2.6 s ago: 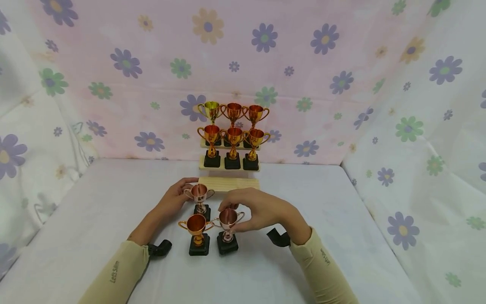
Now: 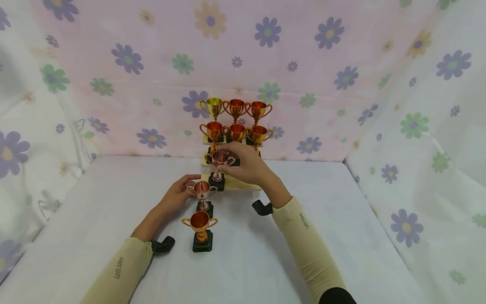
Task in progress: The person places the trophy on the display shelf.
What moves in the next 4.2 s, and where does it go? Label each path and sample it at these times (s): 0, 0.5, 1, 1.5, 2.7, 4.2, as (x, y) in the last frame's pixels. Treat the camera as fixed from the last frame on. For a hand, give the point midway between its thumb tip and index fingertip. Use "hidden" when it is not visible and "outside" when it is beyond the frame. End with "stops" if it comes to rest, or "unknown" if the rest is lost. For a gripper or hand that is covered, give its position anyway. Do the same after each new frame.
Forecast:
right hand: (213, 159) (208, 156) (206, 155) (206, 154) (218, 164) (197, 190)

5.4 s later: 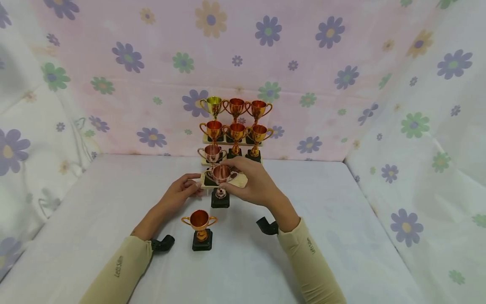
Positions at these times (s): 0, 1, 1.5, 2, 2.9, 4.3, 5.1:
rose-silver trophy with black base: (221, 187) (233, 172) (233, 169) stops
right hand: (216, 176) (231, 160) (232, 158) (231, 156) (231, 156) (231, 160) (191, 219)

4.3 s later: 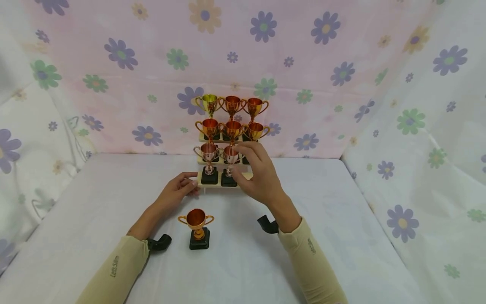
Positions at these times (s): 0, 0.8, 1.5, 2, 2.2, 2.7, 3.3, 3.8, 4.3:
orange-gold trophy with black base: (198, 229) (198, 229) (199, 229) (204, 223) (210, 217) (225, 202) (238, 188) (246, 180) (254, 172)
right hand: (227, 159) (187, 218) (188, 222) (193, 215) (198, 208) (216, 193) (229, 178) (239, 169) (249, 160)

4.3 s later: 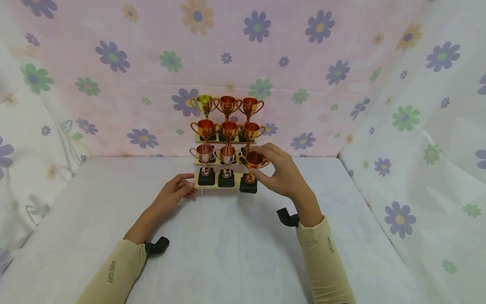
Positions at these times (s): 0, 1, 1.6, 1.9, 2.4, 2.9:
right hand: (245, 161) (245, 156) (244, 155) (244, 155) (244, 155) (251, 152)

